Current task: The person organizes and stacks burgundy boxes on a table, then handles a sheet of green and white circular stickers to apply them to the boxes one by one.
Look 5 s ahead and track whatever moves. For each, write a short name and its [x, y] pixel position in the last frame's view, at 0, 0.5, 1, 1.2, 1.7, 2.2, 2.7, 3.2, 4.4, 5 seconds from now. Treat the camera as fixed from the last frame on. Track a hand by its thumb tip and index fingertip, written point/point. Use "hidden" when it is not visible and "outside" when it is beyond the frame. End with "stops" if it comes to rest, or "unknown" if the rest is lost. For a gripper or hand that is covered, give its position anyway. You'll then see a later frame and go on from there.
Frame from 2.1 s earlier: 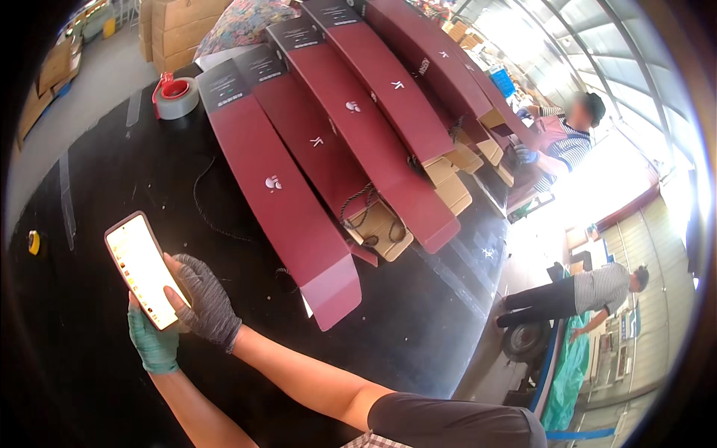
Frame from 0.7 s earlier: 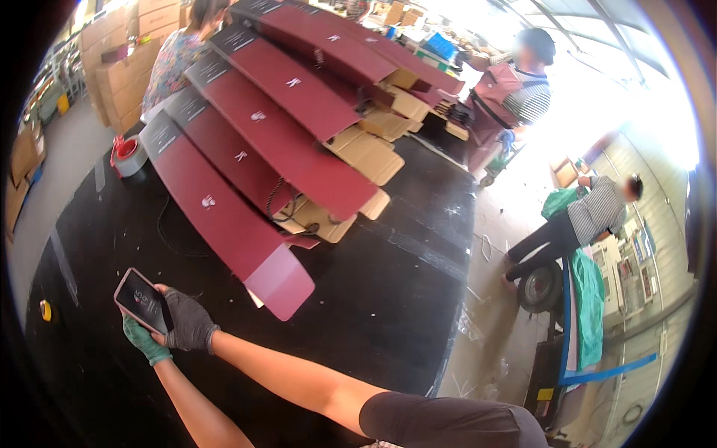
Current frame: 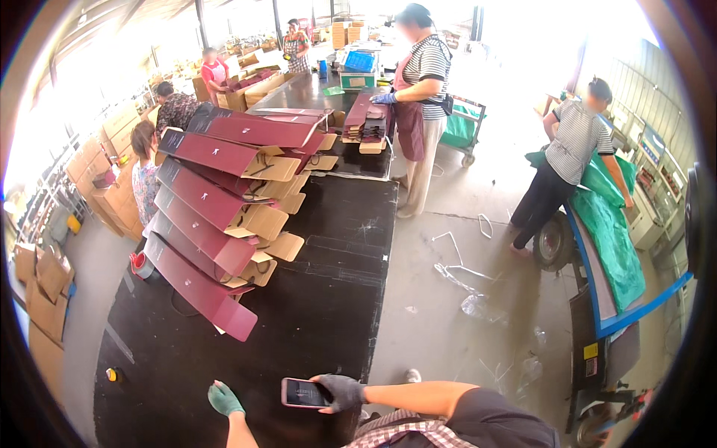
smartphone: [307, 393] [459, 303] [467, 238] [469, 222] [460, 209] hidden hidden hidden hidden hidden
left hand: [215, 382]/[221, 389] [418, 340]/[415, 338] [457, 282]/[456, 283] [448, 254]/[446, 256] [457, 209]/[454, 209] [450, 201]/[448, 201] [435, 69]/[441, 66] [422, 64]/[428, 64] [368, 189]/[371, 196] [366, 204]/[371, 208]
right hand: [322, 410]/[311, 380] [464, 319]/[461, 298] [471, 235]/[463, 240] [471, 220]/[466, 221] [466, 207]/[461, 208] [452, 209]/[449, 215] [430, 179]/[424, 183] [410, 155]/[406, 158] [380, 117]/[376, 113] [355, 124]/[349, 120]

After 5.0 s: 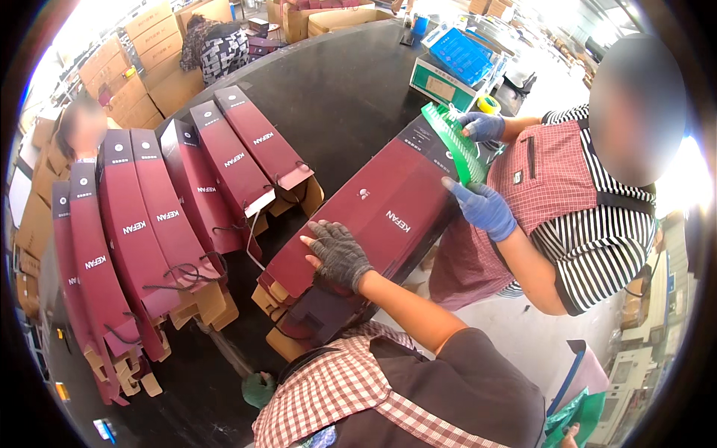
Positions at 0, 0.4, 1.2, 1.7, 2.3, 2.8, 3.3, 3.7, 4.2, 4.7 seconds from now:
right hand: [312, 256]/[309, 236] [313, 253]/[309, 237] [320, 278]/[323, 274] [318, 277]/[321, 273] [316, 286]/[318, 281] [319, 290]/[321, 286] [388, 216]/[386, 206] [429, 200]/[429, 193] [342, 270]/[351, 270] [304, 301]/[313, 297]

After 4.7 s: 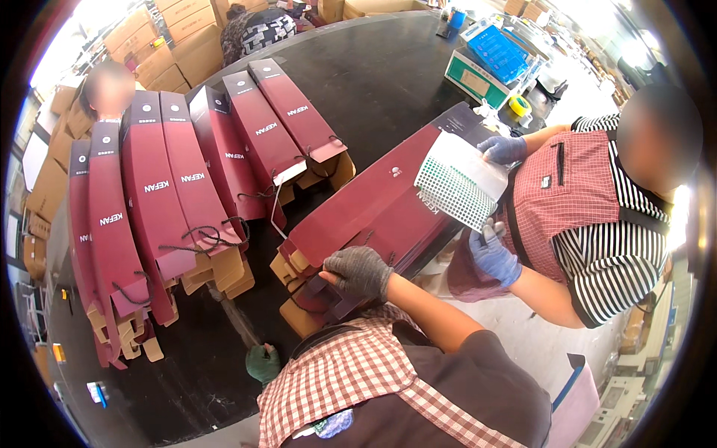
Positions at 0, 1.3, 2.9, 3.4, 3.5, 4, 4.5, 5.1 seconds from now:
assembled burgundy box: [111, 222] [111, 222] [112, 236] [103, 271] [108, 296] [168, 354] [174, 357] [171, 362]
left hand: [268, 344]/[268, 356] [273, 342]/[273, 349] [131, 274]/[135, 271] [120, 322]/[115, 305] [137, 360]/[128, 342] [207, 437]/[194, 413] [213, 434]/[202, 416] [193, 416]/[184, 401]
right hand: [325, 275]/[334, 272] [323, 250]/[331, 250] [334, 235]/[343, 237] [334, 233]/[341, 235] [323, 239]/[325, 244] [205, 375]/[187, 318] [186, 366]/[172, 329] [220, 435]/[201, 408]

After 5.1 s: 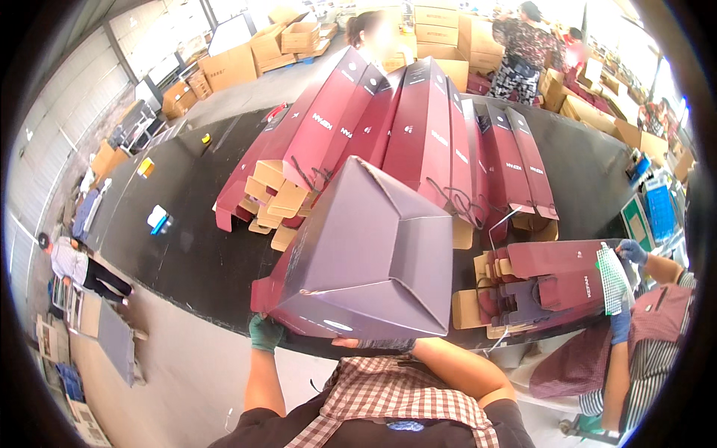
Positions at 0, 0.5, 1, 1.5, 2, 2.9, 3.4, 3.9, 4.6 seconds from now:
assembled burgundy box: [353, 258] [384, 240] [380, 121] [364, 124] [369, 112] stops
green dot sticker sheet: [613, 280] [613, 280] [613, 280] [613, 280] [613, 280] [613, 280] [612, 279] [618, 270] [629, 277]
left hand: [266, 315]/[267, 298] [266, 325]/[277, 297] [335, 253]/[353, 232] [317, 214]/[326, 199] [399, 336]/[407, 333] [593, 334]/[592, 317] [605, 284]/[612, 281] [626, 292]/[627, 282] [636, 270]/[639, 274]
right hand: [335, 348]/[332, 314] [405, 293]/[407, 253] [393, 303]/[399, 255] [450, 330]/[446, 320] [469, 327]/[466, 320] [573, 361]/[578, 350] [549, 403]/[550, 396] [556, 405]/[555, 399] [556, 389]/[553, 386]

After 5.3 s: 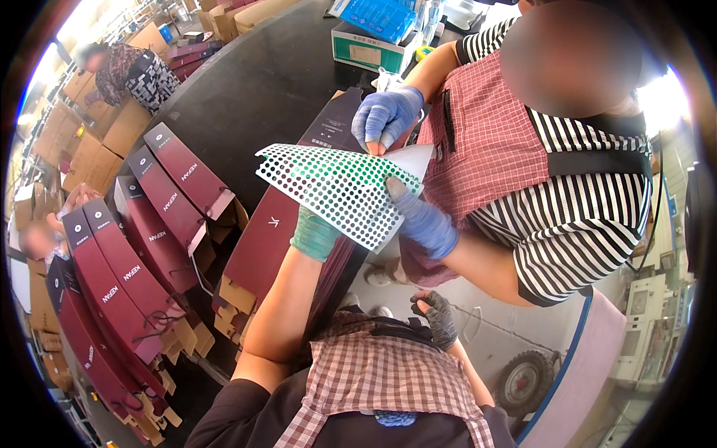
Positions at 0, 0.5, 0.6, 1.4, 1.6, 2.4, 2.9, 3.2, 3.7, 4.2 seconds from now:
green dot sticker sheet: [342, 188] [345, 190] [345, 190] [351, 201] [343, 215] [333, 311] [343, 272] [346, 282] [427, 242] [486, 242]
left hand: [327, 168]/[344, 161] [330, 173]/[351, 166] [326, 174]/[343, 166] [307, 224]/[331, 205] [303, 258]/[322, 237] [320, 285]/[336, 268] [346, 284]/[358, 270] [348, 270]/[356, 256] [407, 235]/[435, 233] [503, 248]/[505, 225]
right hand: [420, 302]/[416, 297] [417, 304]/[413, 299] [417, 304]/[413, 299] [415, 313]/[407, 304] [434, 348]/[422, 337] [366, 342]/[327, 291] [371, 296]/[373, 239] [379, 293]/[373, 260] [455, 260]/[462, 231] [525, 257]/[533, 222]

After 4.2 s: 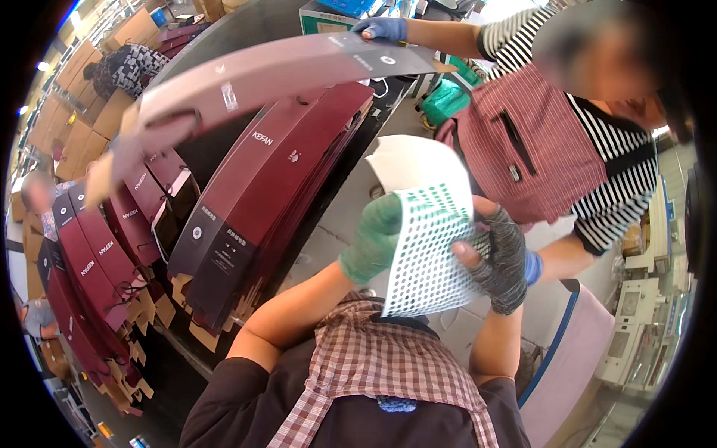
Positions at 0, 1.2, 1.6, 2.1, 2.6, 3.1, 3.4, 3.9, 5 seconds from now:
green dot sticker sheet: [428, 224] [255, 158] [263, 287] [217, 357] [170, 352] [164, 261] [180, 247] [174, 234] [182, 238]
left hand: [422, 231]/[429, 205] [277, 171]/[270, 168] [280, 301]/[271, 304] [230, 377]/[226, 376] [175, 371]/[174, 369] [160, 283]/[162, 273] [170, 268]/[175, 254] [174, 261]/[163, 248] [167, 246]/[169, 238]
right hand: [453, 245]/[468, 203] [275, 132]/[273, 135] [257, 165]/[244, 167] [238, 284]/[229, 281] [227, 318]/[210, 321] [189, 220]/[185, 216] [191, 189]/[193, 199] [192, 222]/[195, 225] [196, 205]/[193, 200]

